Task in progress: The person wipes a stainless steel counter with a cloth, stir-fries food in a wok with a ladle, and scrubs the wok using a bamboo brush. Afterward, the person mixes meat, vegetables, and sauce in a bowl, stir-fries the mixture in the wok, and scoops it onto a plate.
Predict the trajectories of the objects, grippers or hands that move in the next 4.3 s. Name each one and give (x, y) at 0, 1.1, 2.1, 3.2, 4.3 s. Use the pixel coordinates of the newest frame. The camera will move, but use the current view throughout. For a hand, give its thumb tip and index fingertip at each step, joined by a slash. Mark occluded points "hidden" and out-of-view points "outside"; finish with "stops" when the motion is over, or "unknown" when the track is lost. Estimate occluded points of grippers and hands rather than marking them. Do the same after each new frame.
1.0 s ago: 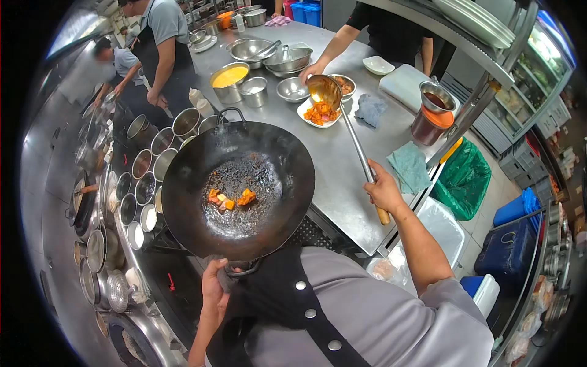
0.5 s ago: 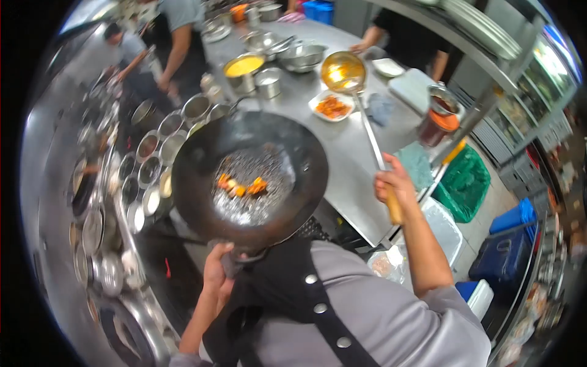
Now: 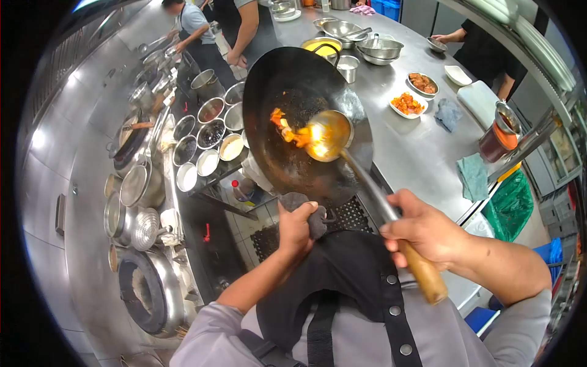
black wok: (305, 124) (340, 151) (335, 154) (298, 140) (289, 142)
metal ladle with wooden handle: (365, 182) (446, 132) (450, 139) (367, 173) (373, 170)
dark grey cloth: (304, 210) (303, 222) (305, 226) (285, 215) (277, 212)
left hand: (314, 203)/(306, 194) (305, 203)/(308, 207) (305, 206)/(310, 209) (291, 203)/(285, 198) (282, 200)/(273, 195)
right hand: (385, 229)/(385, 209) (450, 169)/(453, 150) (453, 182)/(457, 162) (388, 214)/(385, 191) (422, 215)/(408, 189)

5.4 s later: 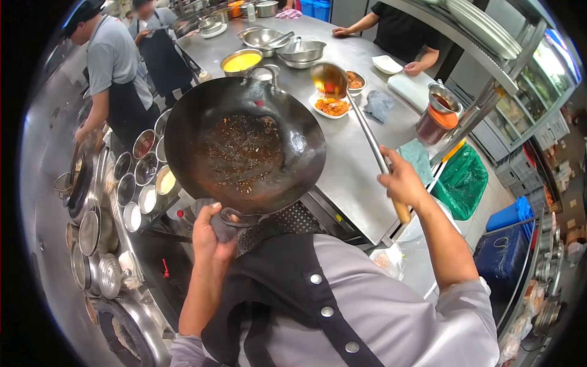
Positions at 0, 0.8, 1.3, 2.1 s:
black wok: (245, 146) (276, 104) (282, 94) (269, 96)
metal ladle with wooden handle: (367, 133) (382, 123) (372, 114) (400, 116)
dark grey cloth: (218, 220) (252, 162) (259, 151) (245, 154)
left hand: (218, 202)/(219, 198) (253, 144)/(249, 143) (259, 132)/(256, 132) (243, 132)/(239, 133)
right hand: (382, 178)/(381, 149) (402, 164)/(399, 142) (419, 148)/(401, 129) (424, 162)/(418, 136)

